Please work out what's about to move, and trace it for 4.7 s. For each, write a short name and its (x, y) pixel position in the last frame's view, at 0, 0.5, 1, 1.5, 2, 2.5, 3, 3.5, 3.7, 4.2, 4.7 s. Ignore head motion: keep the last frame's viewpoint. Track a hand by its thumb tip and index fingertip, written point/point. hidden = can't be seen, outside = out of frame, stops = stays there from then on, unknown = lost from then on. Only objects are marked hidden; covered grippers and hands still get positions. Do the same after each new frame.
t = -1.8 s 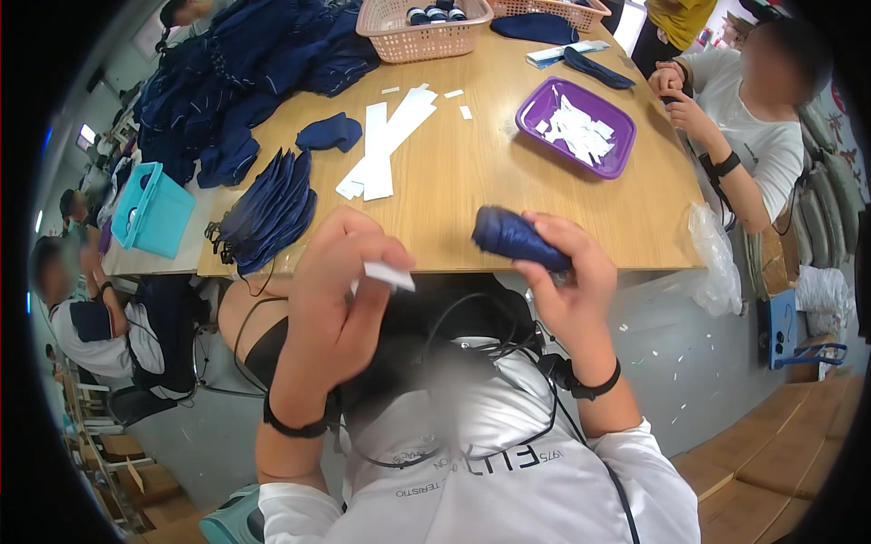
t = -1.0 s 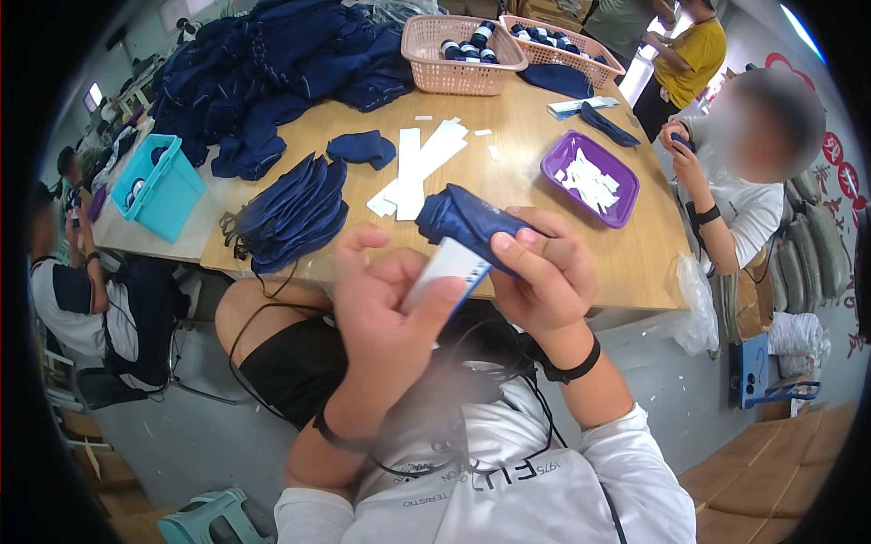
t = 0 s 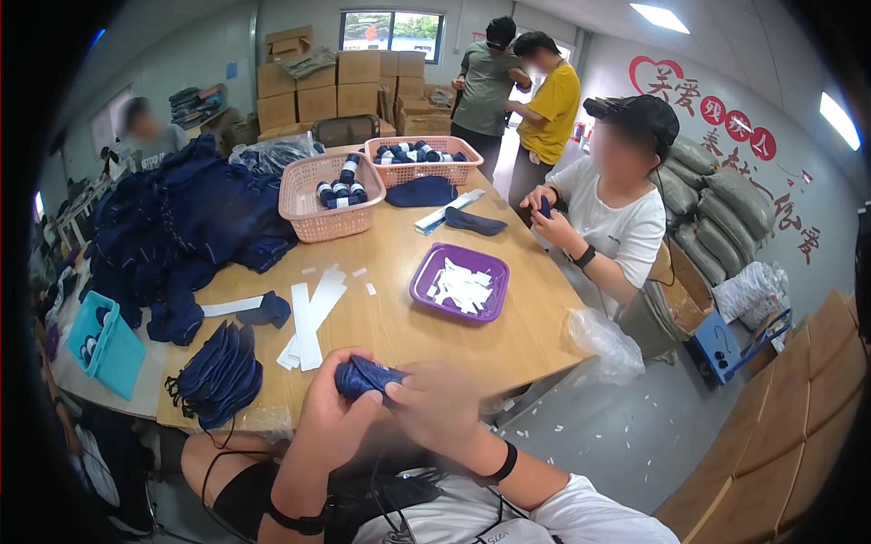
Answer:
rolled navy fabric pouch: (370, 381) (370, 387) (366, 420) (369, 431) (364, 413) (368, 418) (376, 419) (403, 432) (404, 428) (422, 402) (439, 374)
white paper band with blue trim: (305, 326) (305, 326) (305, 326) (305, 326) (305, 326) (305, 326) (305, 326) (305, 326) (305, 326) (305, 326) (371, 347)
left hand: (375, 399)/(371, 360) (372, 390)/(366, 368) (374, 439)/(349, 410) (380, 449)/(365, 422) (368, 421)/(361, 388) (372, 429)/(357, 402) (377, 428)/(357, 405) (404, 446)/(395, 423) (404, 441)/(396, 416) (302, 380)/(303, 345) (340, 384)/(348, 376)
right hand: (393, 397)/(388, 385) (390, 404)/(378, 382) (377, 422)/(369, 403) (377, 437)/(375, 413) (381, 423)/(384, 417) (382, 426)/(376, 413) (382, 430)/(360, 383) (409, 447)/(377, 418) (410, 444)/(377, 415) (426, 420)/(403, 388) (438, 385)/(423, 358)

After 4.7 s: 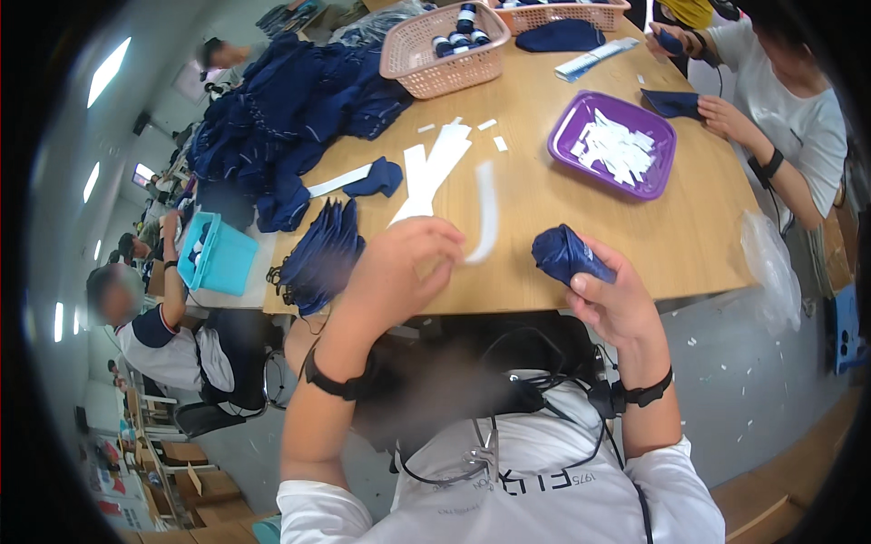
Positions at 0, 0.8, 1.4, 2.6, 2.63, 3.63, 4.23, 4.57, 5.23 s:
rolled navy fabric pouch: (573, 260) (592, 248) (587, 243) (407, 273) (403, 275) (398, 299) (417, 288) (417, 283) (386, 370)
white paper band with blue trim: (487, 218) (485, 205) (516, 269) (389, 325) (388, 325) (421, 325) (429, 312) (427, 308) (406, 275)
left hand: (446, 263)/(455, 254) (523, 264)/(521, 226) (529, 331)/(543, 295) (376, 327)/(388, 328) (377, 329)/(386, 330) (426, 314)/(423, 331) (441, 313)/(434, 326) (446, 322)/(431, 314) (412, 343)/(452, 310)
right hand: (568, 278)/(556, 235) (590, 269)/(582, 225) (585, 262)/(582, 217) (404, 306)/(388, 230) (402, 309)/(384, 233) (421, 328)/(381, 269) (425, 303)/(413, 258) (429, 293)/(414, 244) (393, 393)/(376, 333)

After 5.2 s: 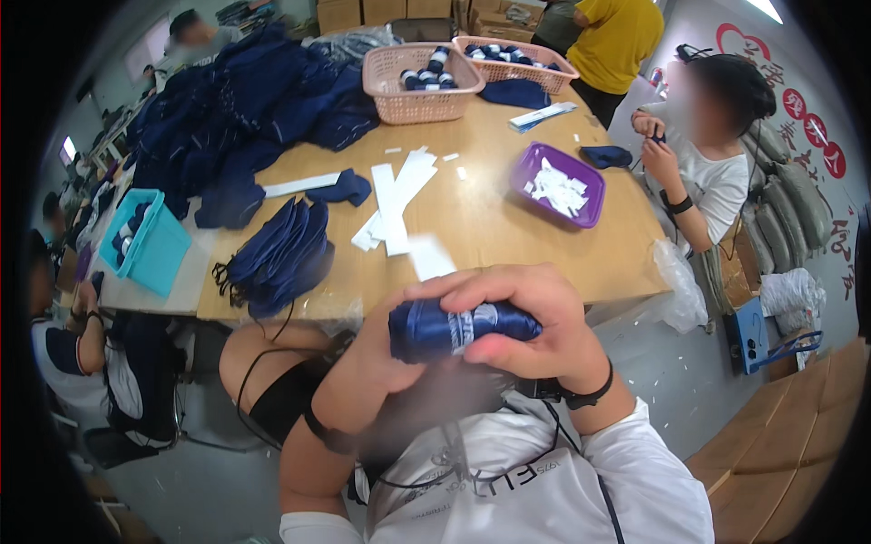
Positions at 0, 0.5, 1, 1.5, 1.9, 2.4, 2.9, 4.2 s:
rolled navy fabric pouch: (460, 328) (441, 337) (451, 328) (473, 310) (489, 301) (497, 299) (496, 302) (485, 347)
white paper band with blue trim: (433, 261) (442, 251) (464, 289) (429, 332) (453, 337) (466, 329) (463, 331) (482, 348)
left hand: (440, 322)/(467, 297) (443, 291)/(454, 305) (472, 350)/(474, 296) (460, 320)/(462, 288) (474, 323)/(472, 301) (484, 323)/(488, 309) (488, 331)/(490, 312) (476, 368)/(484, 339)
right hand: (463, 351)/(454, 292) (446, 362)/(442, 330) (463, 342)/(456, 315) (461, 338)/(475, 273) (474, 322)/(486, 276) (484, 320)/(490, 284) (485, 326)/(487, 288) (488, 404)/(485, 320)

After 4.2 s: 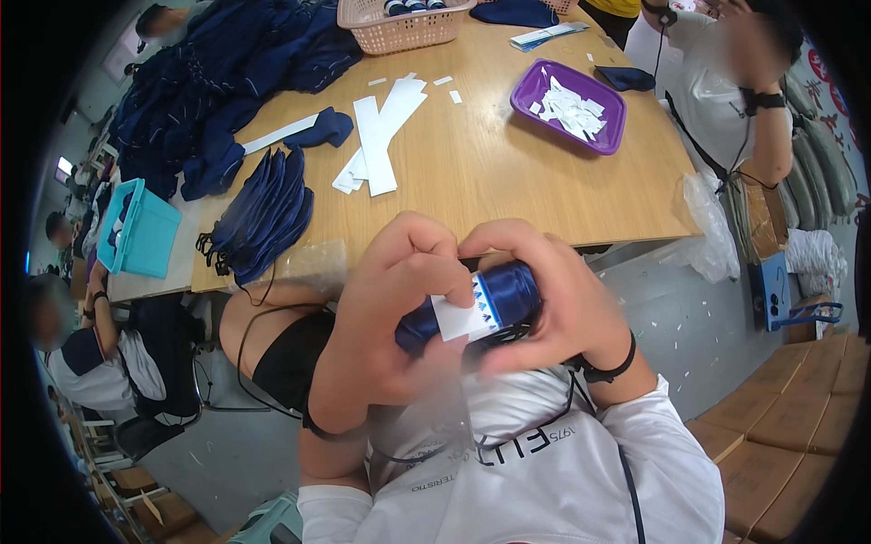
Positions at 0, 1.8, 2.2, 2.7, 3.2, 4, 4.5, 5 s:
rolled navy fabric pouch: (470, 307) (486, 301) (465, 306) (485, 284) (466, 276) (447, 262) (458, 232) (497, 221)
white paper band with blue trim: (467, 309) (467, 305) (451, 306) (462, 285) (444, 277) (425, 267) (441, 228) (489, 218)
left hand: (461, 332)/(466, 298) (465, 339)/(450, 309) (423, 304)/(439, 294) (451, 296)/(451, 278) (440, 281)/(428, 271) (422, 268)/(412, 260) (431, 267)/(422, 263) (487, 272)/(461, 277)
right hand: (475, 379)/(470, 270) (466, 346)/(464, 260) (460, 328)/(451, 275) (461, 308)/(462, 263) (447, 296)/(447, 252) (432, 287)/(435, 238) (442, 254)/(454, 210) (496, 217)/(495, 199)

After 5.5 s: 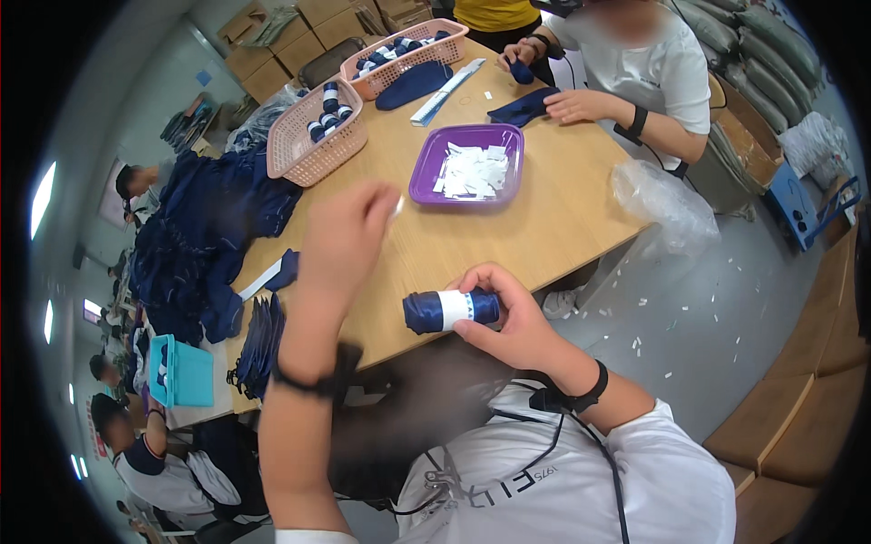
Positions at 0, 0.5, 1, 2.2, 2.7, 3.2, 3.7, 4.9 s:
rolled navy fabric pouch: (450, 309) (495, 302) (401, 301) hidden hidden hidden hidden hidden
white paper band with blue trim: (456, 309) (498, 306) (397, 302) hidden hidden hidden hidden hidden
navy oval fabric piece: (284, 271) (284, 271) (284, 271) (292, 269) (329, 329) (412, 350) (368, 376) (377, 292)
left hand: (388, 200)/(386, 197) (504, 387)/(467, 255) (397, 455)/(362, 378) (289, 276)/(287, 263) (298, 274)/(297, 247) (414, 368)/(406, 337) (316, 352)/(311, 321) (401, 303)/(383, 258)
right hand: (453, 325)/(457, 288) (513, 316)/(511, 299) (405, 328)/(410, 285) (411, 316)/(403, 300) (392, 397)/(392, 274) (398, 325)/(411, 335) (368, 384)/(360, 363) (436, 384)/(406, 349)

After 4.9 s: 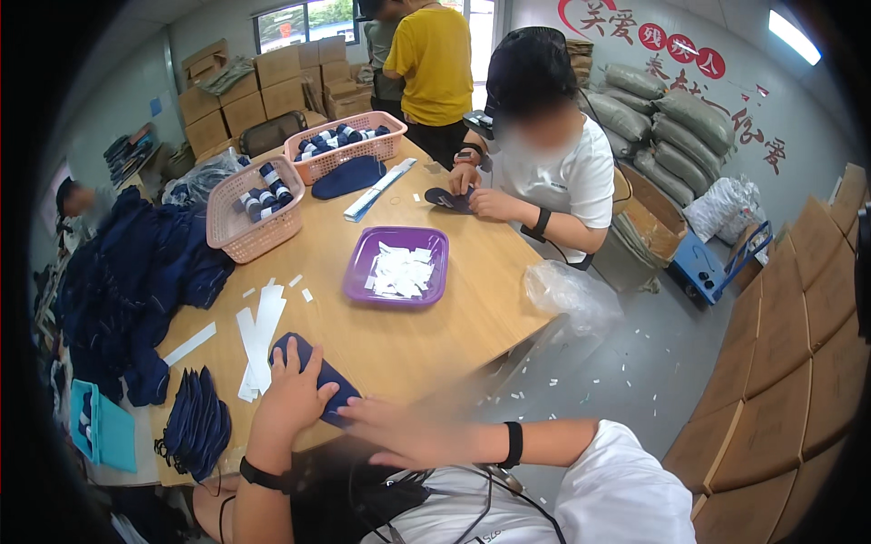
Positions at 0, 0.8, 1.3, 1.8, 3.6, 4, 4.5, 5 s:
navy oval fabric piece: hidden (159, 376) (144, 379) (82, 249) (385, 525) (326, 481) (317, 377) (322, 387)
left hand: (332, 391)/(315, 347) (158, 379)/(140, 347) (139, 371)/(130, 364) (54, 286)/(52, 267) outside/(347, 500) (288, 472)/(259, 439) (279, 343)/(281, 335) (277, 340)/(278, 335)
right hand: (379, 464)/(351, 431) (359, 407)/(345, 391) (367, 394)/(354, 383) (364, 396)/(354, 389) (407, 514)/(393, 510) (382, 480)/(371, 468) (344, 396)/(336, 391) (351, 417)/(339, 399)

